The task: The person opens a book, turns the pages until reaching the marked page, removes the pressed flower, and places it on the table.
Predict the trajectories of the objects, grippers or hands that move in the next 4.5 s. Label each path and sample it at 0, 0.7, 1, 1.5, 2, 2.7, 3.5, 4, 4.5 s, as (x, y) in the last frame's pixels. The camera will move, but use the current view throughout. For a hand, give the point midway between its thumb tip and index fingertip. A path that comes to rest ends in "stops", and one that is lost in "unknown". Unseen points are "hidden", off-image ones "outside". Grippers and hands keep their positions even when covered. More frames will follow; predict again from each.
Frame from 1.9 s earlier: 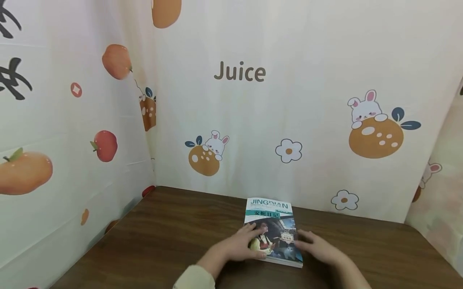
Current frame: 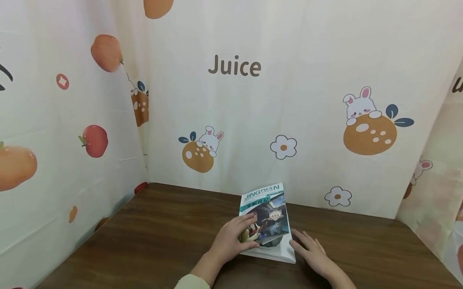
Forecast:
teal and white paperback book: (265, 222) (261, 225) (259, 224) (255, 222) (252, 221) (253, 221) (246, 221) (243, 221) (241, 220)
left hand: (259, 234) (242, 225) (238, 222) (222, 214) (225, 215) (236, 221) (256, 236) (259, 237) (260, 238)

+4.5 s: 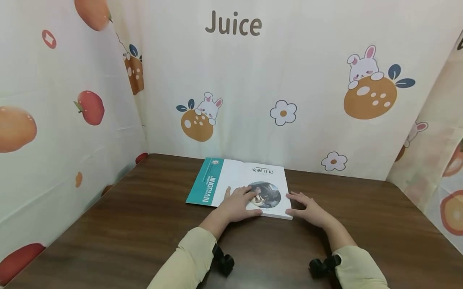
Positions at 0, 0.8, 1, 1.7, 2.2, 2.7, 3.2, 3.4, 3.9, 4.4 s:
left hand: (261, 203) (261, 209) (261, 209) (260, 209) (261, 203) (257, 190) (251, 186) (249, 185) (244, 183) (232, 178)

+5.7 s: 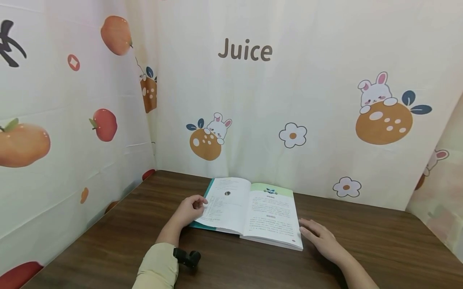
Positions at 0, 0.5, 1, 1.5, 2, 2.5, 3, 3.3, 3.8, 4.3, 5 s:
left hand: (205, 209) (229, 211) (267, 228) (269, 233) (270, 235) (269, 233) (269, 234) (268, 232) (265, 231) (269, 221) (262, 211)

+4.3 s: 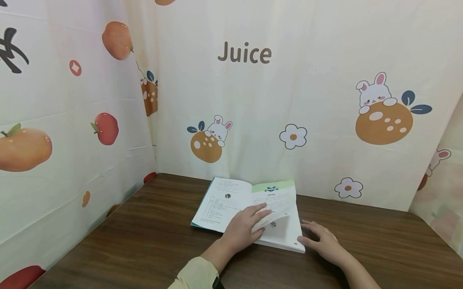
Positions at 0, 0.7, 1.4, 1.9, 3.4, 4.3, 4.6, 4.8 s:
left hand: (269, 222) (262, 213) (256, 210) (247, 204) (269, 231) (272, 237) stops

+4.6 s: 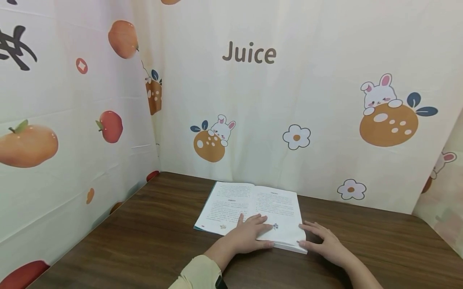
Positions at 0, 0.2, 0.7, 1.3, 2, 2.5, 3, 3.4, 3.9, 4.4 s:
left hand: (275, 237) (274, 236) (275, 232) (275, 229) (268, 218) (259, 212) (258, 211) (256, 212) (253, 222) (252, 225)
right hand: (301, 236) (301, 234) (308, 222) unknown

